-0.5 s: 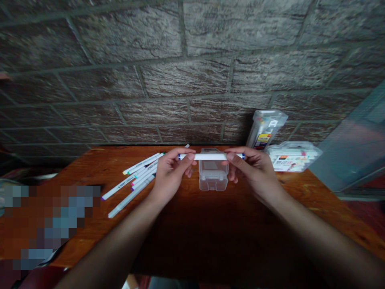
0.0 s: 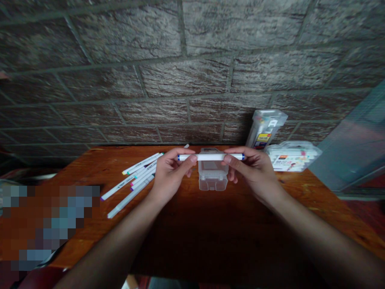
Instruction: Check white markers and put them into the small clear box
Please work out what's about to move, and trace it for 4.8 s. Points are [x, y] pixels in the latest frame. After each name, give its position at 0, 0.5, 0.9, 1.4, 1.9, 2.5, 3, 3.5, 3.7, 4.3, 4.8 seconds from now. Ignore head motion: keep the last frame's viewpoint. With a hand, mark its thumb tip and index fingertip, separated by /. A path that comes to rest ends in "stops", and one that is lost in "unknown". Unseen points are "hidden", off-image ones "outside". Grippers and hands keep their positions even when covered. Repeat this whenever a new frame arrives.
left hand: [197, 157]/[195, 154] [194, 155]/[195, 153] [192, 154]/[194, 151] [187, 151]/[192, 149] [184, 149]/[190, 148] [181, 149]/[190, 146] [181, 149]/[190, 146] [181, 149]/[190, 147] [181, 148]/[189, 146] [191, 151]/[192, 150] [199, 158]/[194, 156]
right hand: [224, 157]/[224, 153] [225, 155]/[223, 151] [227, 153]/[225, 150] [231, 151]/[228, 150] [234, 147]/[229, 149] [236, 146]/[229, 148] [237, 145]/[229, 147] [238, 144]/[230, 147] [238, 144]/[229, 147] [230, 150]/[229, 151] [226, 156]/[230, 153]

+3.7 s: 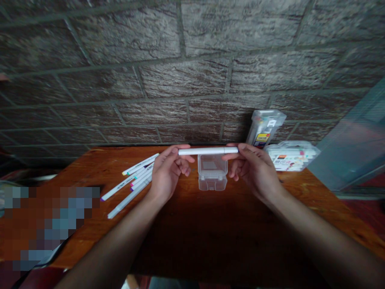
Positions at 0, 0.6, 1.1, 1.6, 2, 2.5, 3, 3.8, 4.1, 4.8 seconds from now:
left hand: [181, 148]/[189, 147] [190, 151]/[191, 150] [198, 158]/[193, 157] [199, 159]/[193, 157] [197, 157]/[192, 156] [193, 155]/[192, 152] [191, 153]/[192, 153] [187, 151]/[191, 149] [184, 150]/[190, 148] [182, 150]/[190, 147]
right hand: [237, 145]/[228, 147] [229, 150]/[228, 151] [225, 156]/[228, 153] [223, 160]/[228, 154] [223, 158]/[227, 155] [225, 154]/[228, 153] [227, 153]/[228, 153] [233, 148]/[231, 153] [235, 147]/[228, 150] [237, 149]/[228, 147]

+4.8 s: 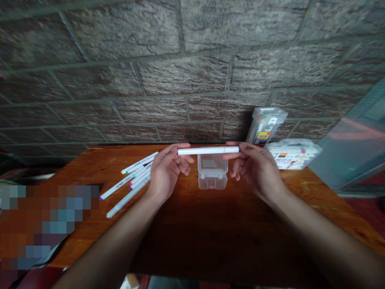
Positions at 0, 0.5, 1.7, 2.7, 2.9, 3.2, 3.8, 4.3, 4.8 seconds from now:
left hand: [181, 148]/[190, 145] [180, 148]/[189, 145] [194, 153]/[194, 150] [196, 154]/[192, 150] [196, 154]/[193, 150] [195, 154]/[193, 151] [194, 153]/[194, 151] [194, 155]/[194, 152] [195, 156]/[194, 152]
right hand: [237, 147]/[229, 145] [237, 145]/[229, 145] [228, 149]/[229, 150] [223, 156]/[225, 151] [224, 154]/[225, 152] [224, 154]/[224, 153] [222, 159]/[224, 152] [226, 153]/[226, 153] [224, 155]/[224, 151]

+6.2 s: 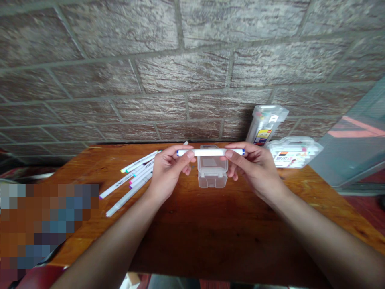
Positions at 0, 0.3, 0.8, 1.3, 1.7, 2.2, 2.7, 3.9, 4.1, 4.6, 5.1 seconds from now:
left hand: [195, 153]/[194, 148] [197, 155]/[193, 151] [194, 152]/[193, 150] [191, 150]/[194, 148] [188, 150]/[193, 147] [186, 149]/[193, 145] [183, 150]/[191, 144] [180, 151]/[190, 144] [180, 150]/[190, 143] stops
right hand: [224, 152]/[224, 148] [223, 155]/[225, 150] [226, 150]/[225, 149] [228, 148]/[226, 149] [231, 147]/[226, 148] [234, 145]/[226, 144] [237, 145]/[230, 143] stops

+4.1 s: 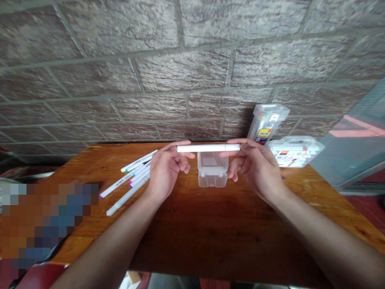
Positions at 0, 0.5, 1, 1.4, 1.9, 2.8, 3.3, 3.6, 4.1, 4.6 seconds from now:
left hand: [180, 149]/[190, 142] [179, 148]/[190, 142] [178, 147]/[190, 142] [179, 145]/[188, 140] [185, 145]/[190, 141] [198, 154]/[191, 152] [195, 152]/[192, 147] stops
right hand: [237, 146]/[229, 143] [238, 146]/[230, 143] [239, 145]/[230, 143] [239, 144]/[230, 143] [240, 140]/[232, 145] [223, 154]/[228, 150] [226, 148]/[229, 150] stops

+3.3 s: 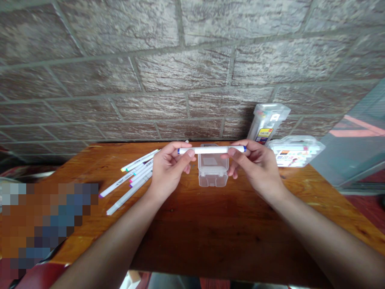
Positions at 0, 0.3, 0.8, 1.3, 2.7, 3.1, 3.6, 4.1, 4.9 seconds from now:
left hand: [196, 151]/[192, 146] [192, 149]/[191, 146] [196, 152]/[191, 149] [194, 150]/[191, 147] [198, 152]/[192, 150] [196, 152]/[192, 148] [191, 150]/[193, 146] [187, 147]/[191, 144] [183, 146]/[191, 143]
right hand: [227, 148]/[229, 150] [228, 148]/[230, 150] [225, 150]/[229, 151] [226, 150]/[230, 150] [224, 153]/[229, 150] [227, 150]/[230, 151] [230, 147]/[231, 151] [236, 144]/[229, 145] [241, 141]/[231, 143]

